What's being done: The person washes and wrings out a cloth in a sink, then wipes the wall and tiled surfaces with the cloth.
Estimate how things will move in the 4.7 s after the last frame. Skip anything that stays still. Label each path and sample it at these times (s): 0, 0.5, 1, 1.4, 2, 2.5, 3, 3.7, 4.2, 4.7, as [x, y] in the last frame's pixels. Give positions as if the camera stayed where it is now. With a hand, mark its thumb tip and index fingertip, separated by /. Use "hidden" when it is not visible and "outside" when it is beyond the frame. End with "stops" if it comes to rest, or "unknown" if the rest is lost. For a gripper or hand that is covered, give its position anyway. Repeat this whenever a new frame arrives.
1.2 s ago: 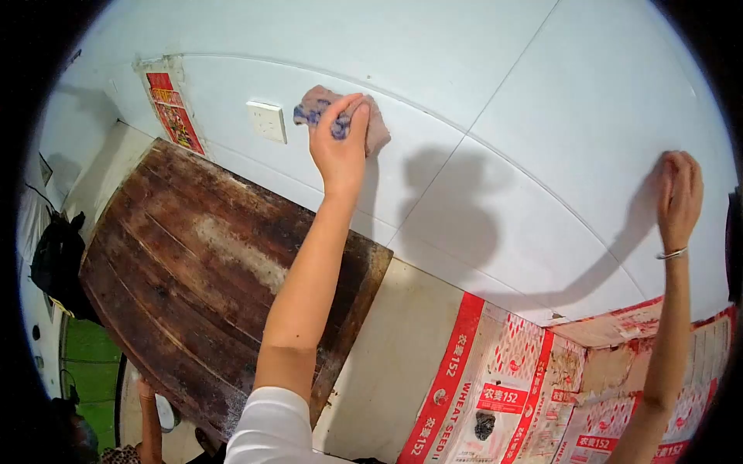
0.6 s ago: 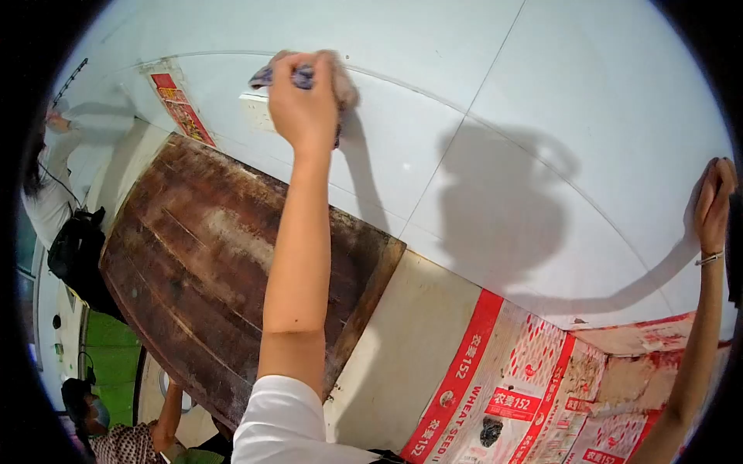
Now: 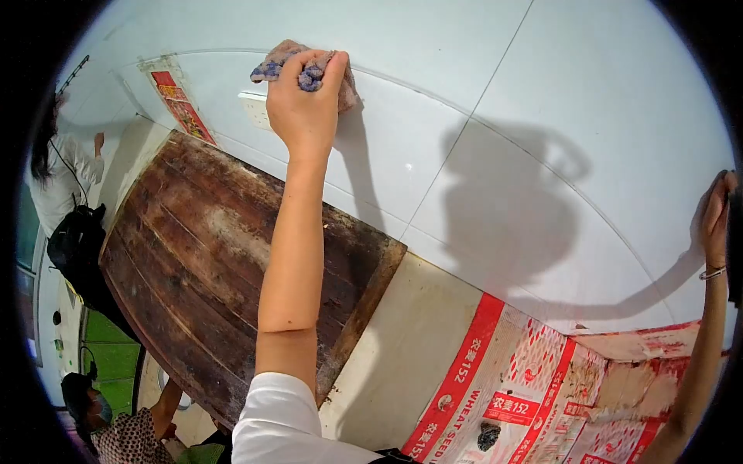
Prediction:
pinkish-brown and blue patterned cloth: [310, 75] [312, 77] [322, 79] [621, 235] [718, 191] [555, 330] [663, 358] hidden hidden hidden
left hand: [345, 55]/[324, 56] [342, 56]/[319, 55] [347, 57]/[311, 35] [596, 262]/[617, 254] unknown

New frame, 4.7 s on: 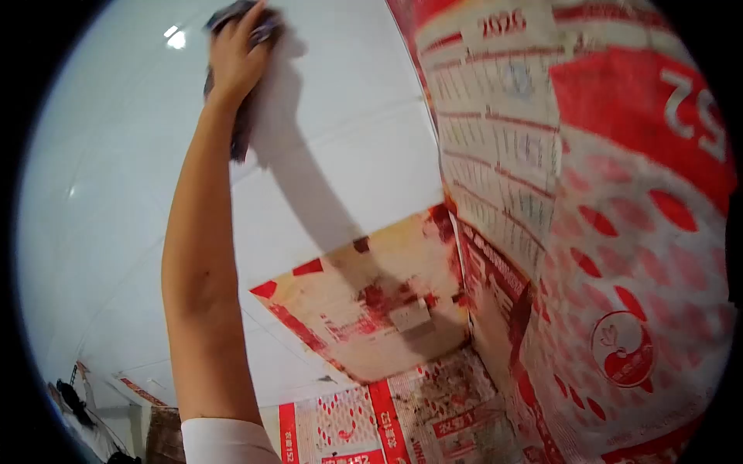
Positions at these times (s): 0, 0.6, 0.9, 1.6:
pinkish-brown and blue patterned cloth: [246, 203] [398, 204] [425, 352] [298, 160]

